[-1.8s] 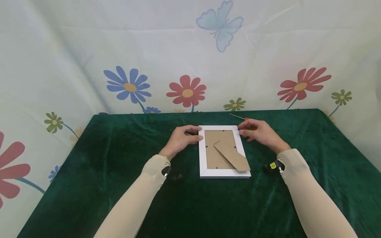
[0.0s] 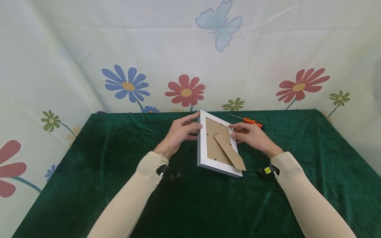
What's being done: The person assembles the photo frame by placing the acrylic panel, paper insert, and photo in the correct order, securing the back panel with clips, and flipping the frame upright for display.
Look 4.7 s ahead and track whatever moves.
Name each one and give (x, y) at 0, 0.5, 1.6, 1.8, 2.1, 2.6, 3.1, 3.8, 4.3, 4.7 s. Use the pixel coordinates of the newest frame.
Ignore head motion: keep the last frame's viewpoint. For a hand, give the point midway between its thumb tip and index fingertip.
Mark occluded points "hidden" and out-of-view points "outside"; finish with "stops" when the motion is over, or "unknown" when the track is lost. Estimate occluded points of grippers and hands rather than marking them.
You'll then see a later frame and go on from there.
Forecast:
white photo frame: (219, 143) (218, 141) (216, 140) (215, 140) (218, 140) (221, 141) (226, 141) (232, 140) (231, 138) (229, 136)
left hand: (196, 118) (198, 114) (199, 111) (200, 111) (204, 113) (204, 122) (205, 137) (208, 139) (205, 135) (203, 132)
right hand: (225, 131) (222, 132) (211, 124) (211, 122) (212, 120) (217, 117) (222, 117) (232, 117) (234, 114) (235, 112)

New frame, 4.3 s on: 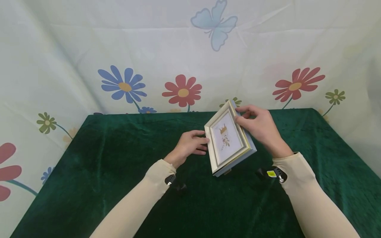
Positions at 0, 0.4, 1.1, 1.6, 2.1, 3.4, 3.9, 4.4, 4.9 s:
white photo frame: (228, 138) (227, 136) (219, 133) (214, 132) (211, 134) (210, 142) stops
left hand: (203, 135) (201, 132) (192, 124) (188, 120) (186, 120) (186, 127) (186, 129) stops
right hand: (231, 113) (232, 112) (230, 116) (228, 120) (224, 121) (222, 129) (222, 130) stops

